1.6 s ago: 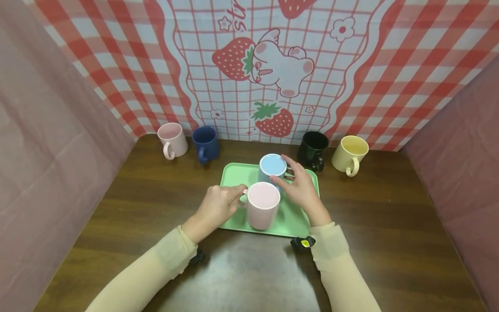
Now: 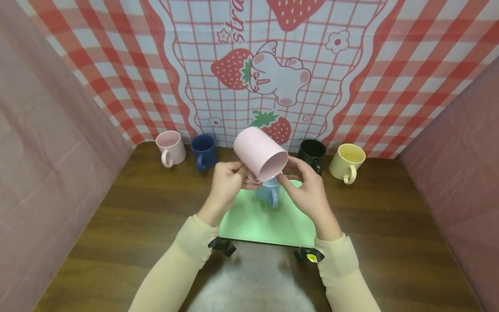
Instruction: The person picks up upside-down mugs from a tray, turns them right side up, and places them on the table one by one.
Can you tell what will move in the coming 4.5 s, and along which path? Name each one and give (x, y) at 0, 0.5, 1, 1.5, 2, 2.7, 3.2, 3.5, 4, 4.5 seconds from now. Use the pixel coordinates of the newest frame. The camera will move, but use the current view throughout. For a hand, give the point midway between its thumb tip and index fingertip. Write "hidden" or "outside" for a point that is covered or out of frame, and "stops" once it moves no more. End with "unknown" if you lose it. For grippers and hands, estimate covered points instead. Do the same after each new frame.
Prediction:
pink mug: (260, 153) (256, 145) (261, 145) (268, 147) (267, 150) (269, 151) (272, 150) stops
left hand: (259, 166) (266, 164) (270, 168) (275, 173) (277, 174) (277, 175) (281, 176) (282, 178) (285, 180) (287, 181)
right hand: (284, 167) (277, 168) (277, 169) (274, 172) (274, 174) (274, 176) (277, 175) (278, 175) (281, 174) (283, 173)

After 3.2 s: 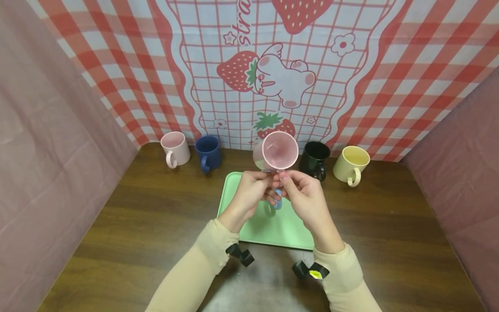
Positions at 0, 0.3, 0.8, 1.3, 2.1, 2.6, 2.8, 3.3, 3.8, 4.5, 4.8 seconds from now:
pink mug: (277, 152) (277, 153) (278, 153) (279, 153) (279, 154) (288, 153) (293, 152) (309, 149) (309, 149) (295, 144) (286, 148)
left hand: (285, 178) (286, 180) (289, 181) (291, 182) (292, 183) (285, 183) (277, 180) (263, 178) (275, 173) (280, 177) (276, 179)
right hand: (282, 177) (283, 177) (285, 176) (288, 175) (290, 174) (297, 171) (302, 170) (316, 165) (314, 164) (302, 158) (293, 160)

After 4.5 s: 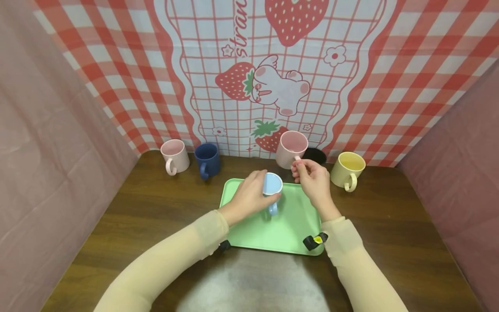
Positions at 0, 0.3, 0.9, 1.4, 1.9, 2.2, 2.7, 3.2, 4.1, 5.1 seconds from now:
pink mug: (292, 150) (283, 154) (277, 160) (276, 161) (276, 161) (276, 161) (275, 162) (276, 162) (271, 158) (271, 158)
light blue mug: (272, 191) (267, 193) (263, 196) (263, 195) (262, 195) (260, 195) (257, 196) (255, 195) (253, 195) (262, 195)
left hand: (278, 182) (273, 184) (270, 187) (270, 187) (270, 187) (269, 187) (267, 187) (263, 189) stops
right hand: (298, 163) (290, 165) (284, 170) (281, 171) (282, 172) (282, 173) (284, 174) (286, 174) (272, 211) (290, 207)

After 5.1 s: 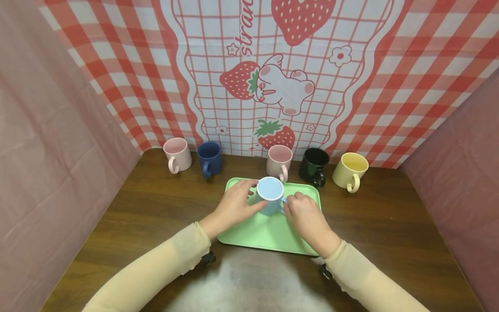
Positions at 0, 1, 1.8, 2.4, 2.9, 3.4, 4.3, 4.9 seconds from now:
light blue mug: (270, 195) (278, 188) (280, 167) (287, 164) (283, 165) (281, 166) (281, 170) (252, 157)
left hand: (267, 192) (247, 174) (255, 168) (273, 177) (279, 182) (280, 187) (275, 187) (252, 170)
right hand: (292, 207) (304, 182) (284, 183) (282, 183) (276, 188) (277, 189) (278, 202) (316, 209)

